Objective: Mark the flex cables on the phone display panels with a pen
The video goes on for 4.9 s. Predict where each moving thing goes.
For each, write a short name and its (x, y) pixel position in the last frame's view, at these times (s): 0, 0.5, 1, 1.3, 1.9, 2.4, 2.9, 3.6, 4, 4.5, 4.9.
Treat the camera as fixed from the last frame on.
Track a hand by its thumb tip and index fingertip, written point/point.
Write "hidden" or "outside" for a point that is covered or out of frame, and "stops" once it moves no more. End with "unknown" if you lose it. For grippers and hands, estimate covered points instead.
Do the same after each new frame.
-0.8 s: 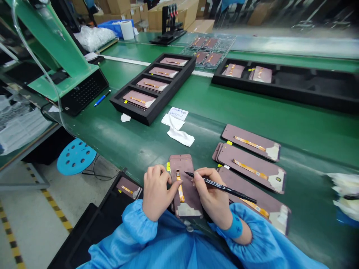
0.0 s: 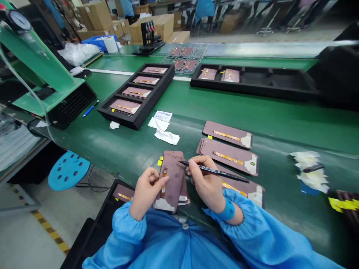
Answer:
black marker pen: (216, 172) (201, 164) (196, 162) (190, 160) (190, 161) (206, 165) (201, 167) (201, 168) (195, 168) (187, 168) (187, 168)
phone display panel with flex cable: (170, 182) (137, 164) (137, 163) (137, 163) (137, 163) (137, 163) (137, 163) hidden hidden hidden hidden
phone display panel with flex cable: hidden (173, 175) (173, 174) (173, 174) (174, 175) (172, 174) (174, 174) (134, 162) stops
left hand: (167, 176)/(156, 181) (137, 159)/(126, 150) (172, 172)/(173, 164) (173, 172)/(172, 164) (173, 173)/(172, 164) (166, 173)/(165, 163) (169, 175)/(166, 163) (129, 158)/(126, 153) (167, 179)/(167, 175) (170, 179)/(169, 171) (170, 180)/(169, 171)
right hand: (190, 162)/(189, 166) (180, 160)/(182, 165) (176, 158)/(179, 163) (173, 159)/(176, 163) (173, 160)/(175, 163) (183, 159)/(185, 163) (179, 161)/(181, 166) (178, 164)/(180, 168) (174, 166)/(177, 170) (170, 166)/(172, 171) (169, 166)/(172, 171)

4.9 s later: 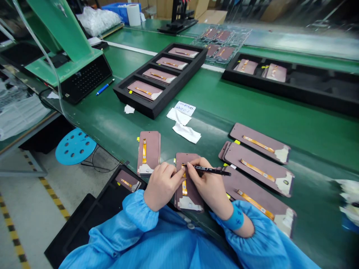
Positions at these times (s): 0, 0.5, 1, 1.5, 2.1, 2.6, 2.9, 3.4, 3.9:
black marker pen: (209, 170) (230, 184) (247, 184) (223, 179) (212, 172) (209, 171) (211, 171) (227, 188) hidden
phone display panel with flex cable: (188, 182) (189, 181) (189, 177) (152, 150) stops
phone display panel with flex cable: hidden hidden hidden (189, 183) (188, 182) (188, 182) (188, 181) (190, 186) (179, 180)
left hand: (184, 178)/(184, 169) (180, 182)/(176, 167) (182, 178)/(177, 160) (148, 154)/(144, 146) (184, 179)/(185, 168) (185, 179)/(185, 169) (184, 179)/(185, 168) (174, 185)/(167, 168) (173, 174)/(174, 167)
right hand: (188, 164)/(189, 170) (203, 170)/(199, 174) (225, 169)/(215, 171) (195, 170)/(194, 172) (191, 165)/(192, 169) (190, 165)/(191, 170) (191, 165)/(192, 169) (205, 178)/(199, 182) unknown

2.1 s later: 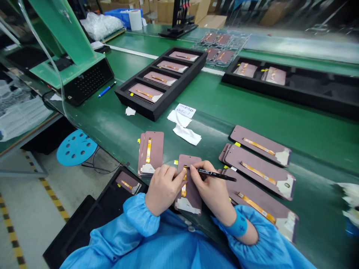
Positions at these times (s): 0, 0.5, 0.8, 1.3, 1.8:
black marker pen: (212, 174) (210, 173) (211, 173) (227, 191) hidden
phone display panel with flex cable: (188, 185) (188, 184) (188, 184) (190, 188) (179, 182)
left hand: (185, 181)/(185, 170) (185, 181)/(185, 171) (185, 181)/(185, 170) (174, 187)/(167, 170) (173, 176)/(174, 168)
right hand: (192, 167)/(192, 171) (190, 167)/(191, 172) (192, 167)/(192, 171) (205, 180)/(200, 184) unknown

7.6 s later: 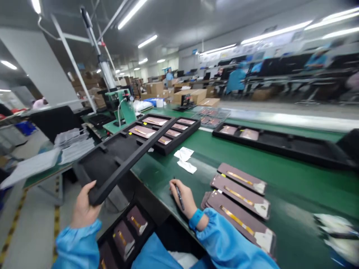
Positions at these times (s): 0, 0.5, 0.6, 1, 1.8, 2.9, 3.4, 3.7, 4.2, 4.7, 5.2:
black marker pen: (179, 194) (175, 192) (175, 190) (176, 191) (174, 191) (274, 236) (275, 230) (241, 204) (223, 179) (221, 181) (219, 179)
black foam tray: hidden hidden (169, 121) (171, 122) (176, 124) (191, 119) stops
right hand: (171, 184)/(169, 185) (169, 182)/(167, 185) (169, 182)/(167, 184) (169, 181)/(167, 184) (169, 182)/(166, 182) (251, 238)/(262, 213) (276, 222)/(269, 203) (296, 226)/(296, 205) outside outside outside

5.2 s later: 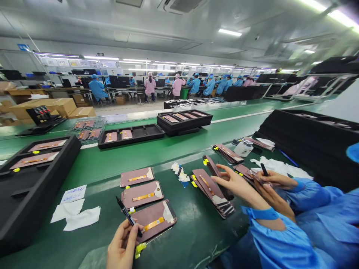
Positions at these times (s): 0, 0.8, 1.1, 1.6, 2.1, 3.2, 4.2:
black marker pen: (128, 216) (124, 221) (124, 221) (126, 220) (127, 219) (127, 219) (125, 223)
stack of phone display panels: (218, 176) (164, 171) (161, 173) stops
stack of phone display panels: (211, 192) (211, 192) (211, 192) (204, 183) (206, 185) (218, 177) (135, 179)
right hand: (211, 176)/(214, 167) (160, 175)/(164, 165) (157, 176)/(163, 169) (193, 181)/(203, 169) (202, 185)/(208, 176) (213, 173)/(213, 168) (139, 185)/(130, 173)

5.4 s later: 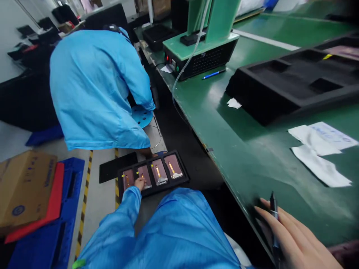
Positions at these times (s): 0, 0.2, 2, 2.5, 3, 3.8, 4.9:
black marker pen: (275, 228) (273, 224) (272, 217) (289, 227) outside outside outside
small stack of phone display panels: (144, 177) (144, 175) hidden (170, 155) (291, 197) (311, 218) (305, 218)
left hand: (148, 174)/(148, 176) (156, 170)/(155, 171) unknown
right hand: (276, 236)/(259, 208) (272, 234)/(258, 208) (275, 226)/(255, 205) (296, 230)/(268, 203) outside outside (340, 200)/(331, 205)

